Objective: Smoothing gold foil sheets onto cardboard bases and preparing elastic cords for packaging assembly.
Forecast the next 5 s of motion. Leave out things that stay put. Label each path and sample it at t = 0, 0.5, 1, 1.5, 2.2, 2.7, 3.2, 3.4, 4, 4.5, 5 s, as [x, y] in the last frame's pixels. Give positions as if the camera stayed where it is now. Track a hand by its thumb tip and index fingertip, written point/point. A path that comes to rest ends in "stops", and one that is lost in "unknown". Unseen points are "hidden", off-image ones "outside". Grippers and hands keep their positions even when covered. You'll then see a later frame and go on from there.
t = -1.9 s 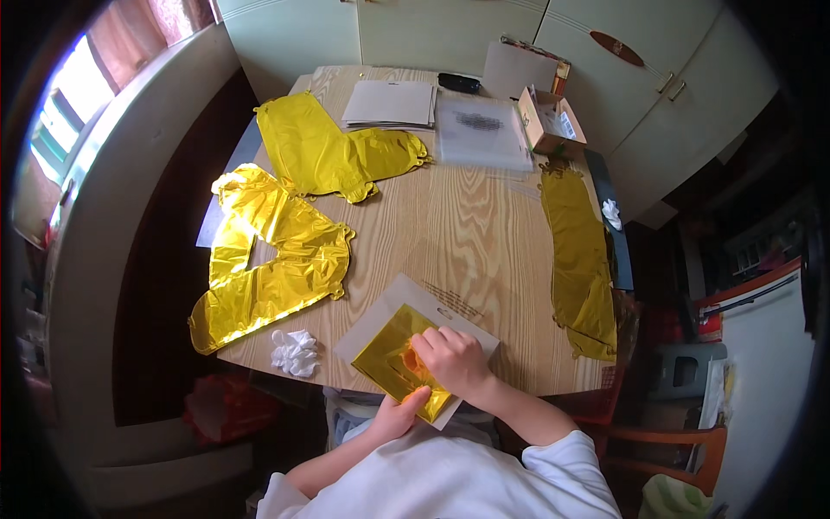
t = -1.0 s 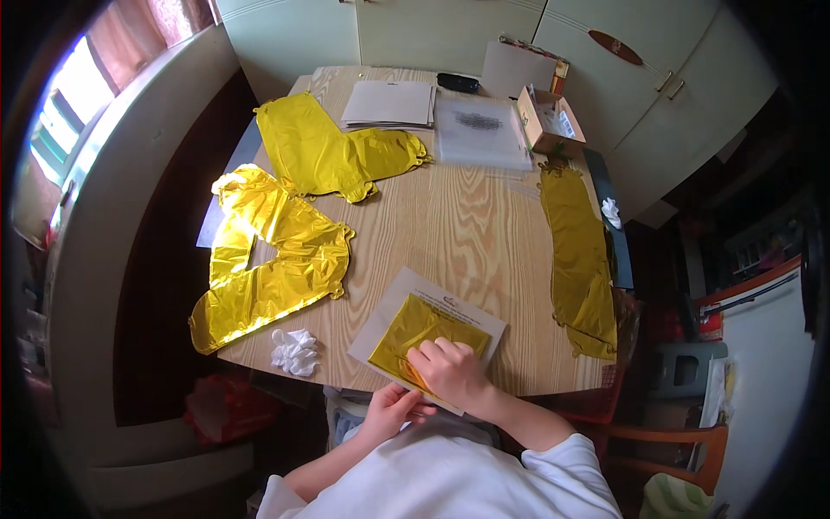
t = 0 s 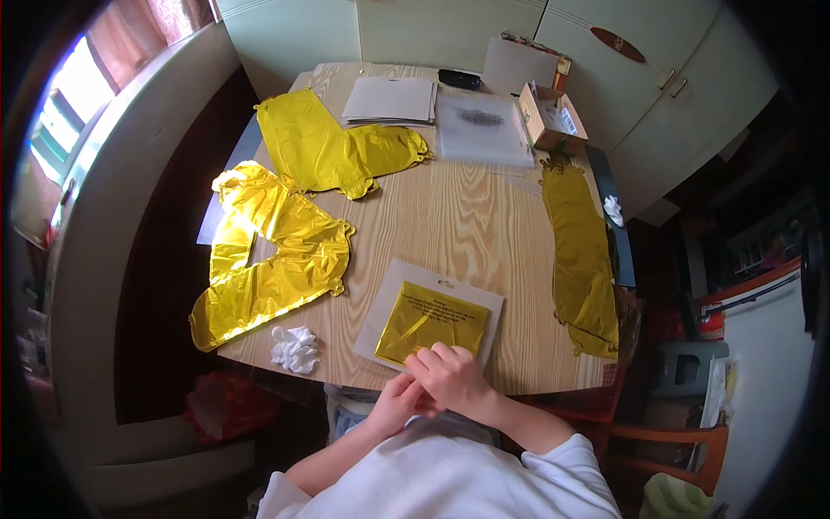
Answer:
folded gold foil balloon: [432, 328] [429, 331] [429, 332] [428, 328] [435, 329] [431, 334] [433, 328] [433, 326] [430, 316] [430, 313] [434, 310]
clear plastic bag with cardboard backing: [431, 324] [426, 326] [429, 324] [426, 320] [432, 321] [429, 324] [429, 319] [428, 317] [425, 308] [427, 306] [430, 303]
left hand: [425, 378]/[435, 381] [403, 412]/[415, 381] [399, 412]/[419, 380] [405, 413]/[423, 377] [403, 392]/[403, 351] [383, 386]/[386, 357] [396, 368]/[400, 343] [396, 366]/[400, 343] [397, 359]/[402, 336] [408, 355]/[418, 330] [402, 380]/[412, 362]
right hand: [421, 370]/[421, 368] [423, 384]/[410, 362] [429, 377]/[418, 352] [431, 374]/[423, 353] [463, 377]/[452, 363] [484, 377]/[481, 364] [477, 372]/[475, 358] [478, 366]/[471, 353] [468, 355]/[460, 341] [468, 351]/[465, 340] [465, 378]/[461, 367]

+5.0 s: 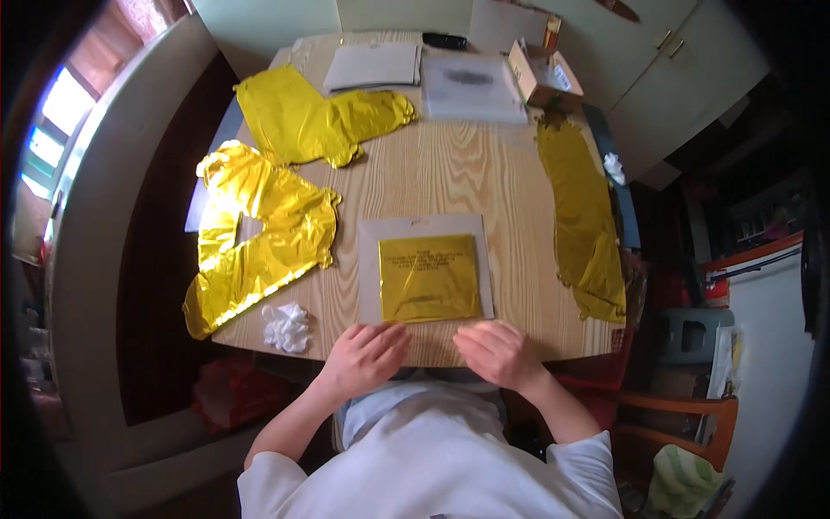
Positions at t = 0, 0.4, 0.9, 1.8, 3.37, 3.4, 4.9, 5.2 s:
left hand: [400, 353]/[408, 333] [395, 403]/[395, 386] [403, 399]/[408, 390] [405, 408]/[411, 400] [417, 393]/[418, 387] [418, 394]/[419, 387] [392, 410]/[390, 412] [400, 409]/[400, 410]
right hand: [466, 348]/[461, 336] [448, 391]/[441, 380] [436, 391]/[434, 389] [434, 395]/[432, 391] [440, 392]/[441, 390] [441, 392]/[441, 389] [419, 394]/[421, 394] [411, 398]/[412, 395]

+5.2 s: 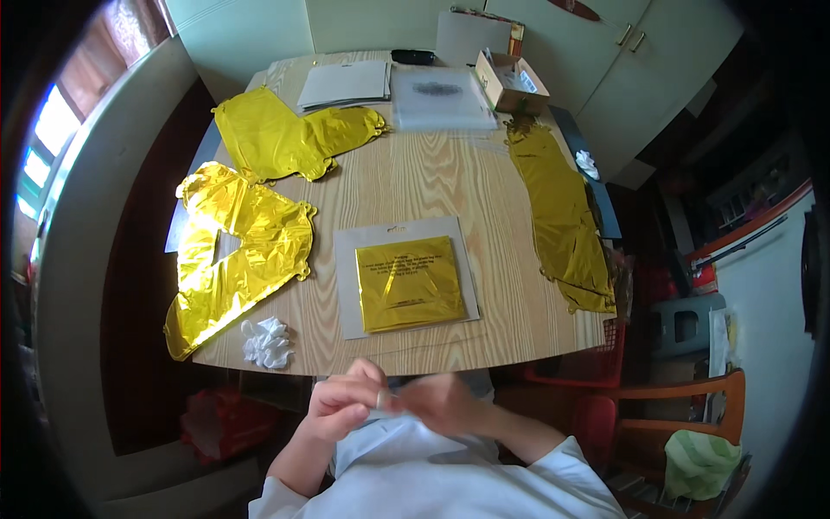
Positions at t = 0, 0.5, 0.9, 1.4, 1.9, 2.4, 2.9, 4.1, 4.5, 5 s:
white ribbon cord: [380, 398] [394, 395] [398, 373] [395, 362] [388, 375] [406, 372] [403, 389] [401, 364] [400, 368] [394, 350]
left hand: [389, 416]/[388, 417] [376, 411]/[388, 414] [392, 375]/[394, 372] [390, 373]/[395, 371] [391, 389]/[398, 382] [393, 405]/[409, 375] [379, 407]/[404, 388] [400, 388]/[405, 366] [398, 383]/[406, 372] [391, 372]/[399, 348]
right hand: [400, 407]/[401, 404] [405, 401]/[407, 398] [407, 415]/[404, 413] [405, 403]/[400, 398] [408, 394]/[403, 389] [417, 375]/[421, 374] [407, 376]/[412, 369] [406, 376]/[413, 373] [404, 362]/[401, 366] [397, 365]/[402, 362]

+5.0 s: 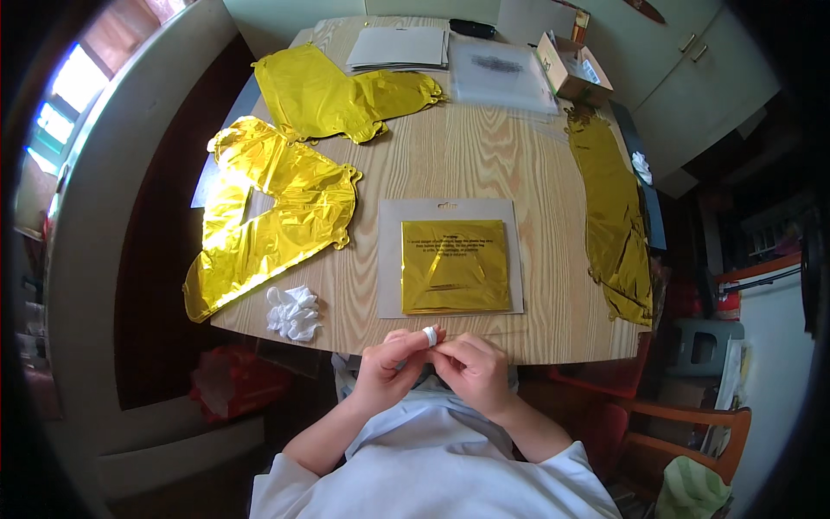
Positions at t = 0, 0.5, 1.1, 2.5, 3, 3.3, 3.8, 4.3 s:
white ribbon cord: [431, 336] [427, 358] [436, 331] hidden hidden hidden hidden hidden
left hand: [423, 358]/[436, 335] [425, 370]/[425, 362] [428, 354]/[443, 336] [441, 341]/[449, 312] [474, 359]/[456, 304] [480, 349]/[457, 300] [436, 348]/[447, 320] [457, 311]/[476, 264]
right hand: [431, 353]/[438, 350] [460, 344]/[463, 307] [476, 310]/[466, 288] [474, 302]/[470, 288] [472, 306]/[468, 292] [473, 309]/[467, 294] [470, 320]/[459, 296] [519, 251]/[509, 237]

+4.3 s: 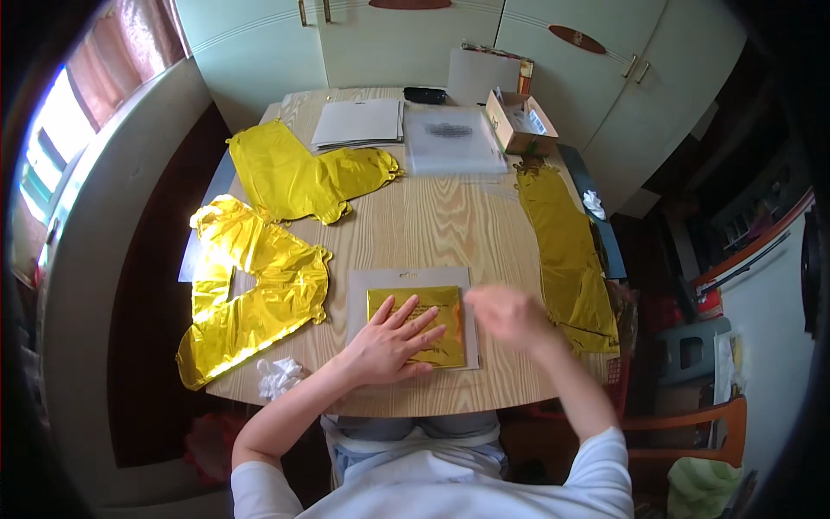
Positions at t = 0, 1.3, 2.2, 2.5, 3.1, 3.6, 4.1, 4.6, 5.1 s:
folded gold foil balloon: [415, 327] [415, 320] [413, 321] [414, 320] [413, 320] [418, 325] [423, 335] [424, 343] [424, 343]
clear plastic bag with cardboard backing: [411, 319] [411, 314] [410, 314] [409, 312] [408, 312] [413, 318] [418, 328] [419, 334] [419, 336]
thin clear straw: hidden hidden [473, 339] [470, 329] [466, 315] [472, 324] [476, 328] [476, 346] [476, 346]
left hand: [430, 369]/[442, 325] [426, 366]/[440, 338] [424, 361]/[439, 343] [427, 364]/[438, 347] [427, 365]/[439, 349] [381, 385]/[399, 364] [373, 395]/[395, 374] [350, 407]/[366, 382] [359, 409]/[369, 382]
right hand: [480, 309]/[470, 298] [515, 333]/[513, 329] [464, 379]/[469, 367] [469, 366]/[472, 343] [476, 355]/[469, 343] [484, 360]/[483, 357] [492, 371]/[483, 362] [380, 419]/[374, 408] [381, 411]/[384, 408]

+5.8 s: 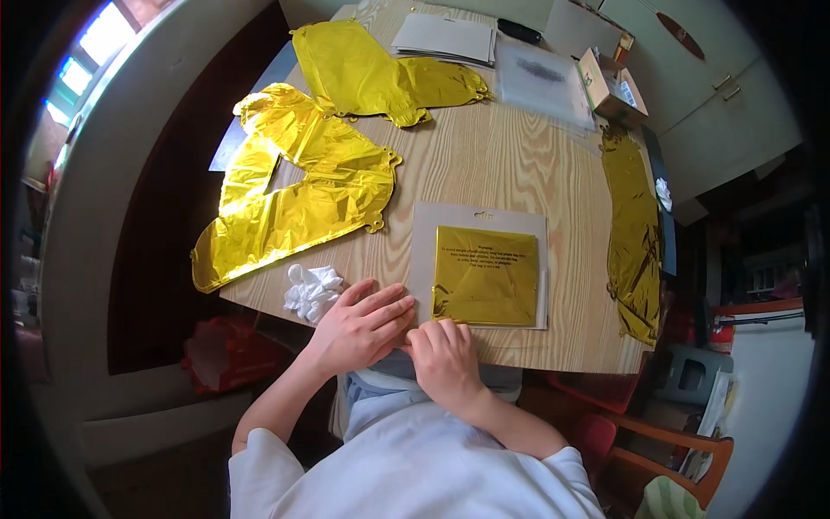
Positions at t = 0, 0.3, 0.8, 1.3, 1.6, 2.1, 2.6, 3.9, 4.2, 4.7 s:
folded gold foil balloon: [485, 276] [485, 276] [485, 276] [485, 276] [485, 276] [485, 276] [485, 276] [481, 292] [477, 296] [478, 299]
clear plastic bag with cardboard backing: [479, 267] [479, 267] [479, 267] [479, 267] [479, 267] [479, 267] [479, 267] [476, 282] [473, 287] [473, 289]
thin clear straw: [543, 293] [543, 293] [543, 293] [543, 293] [543, 293] [543, 293] [543, 293] [541, 306] [537, 311] [539, 314]
left hand: [397, 336]/[412, 313] [393, 339]/[411, 313] [395, 338]/[411, 312] [398, 337]/[411, 313] [397, 338]/[411, 313] [397, 349]/[410, 314] [396, 348]/[402, 321] [399, 351]/[415, 323] [401, 352]/[423, 336] [403, 344]/[413, 333]
right hand: [408, 347]/[413, 341] [407, 356]/[414, 352] [411, 346]/[415, 344] [407, 347]/[416, 340] [408, 348]/[416, 344] [603, 370]/[592, 372] [534, 380]/[550, 340] [518, 372]/[519, 336] [517, 371]/[516, 340] [514, 370]/[523, 345]

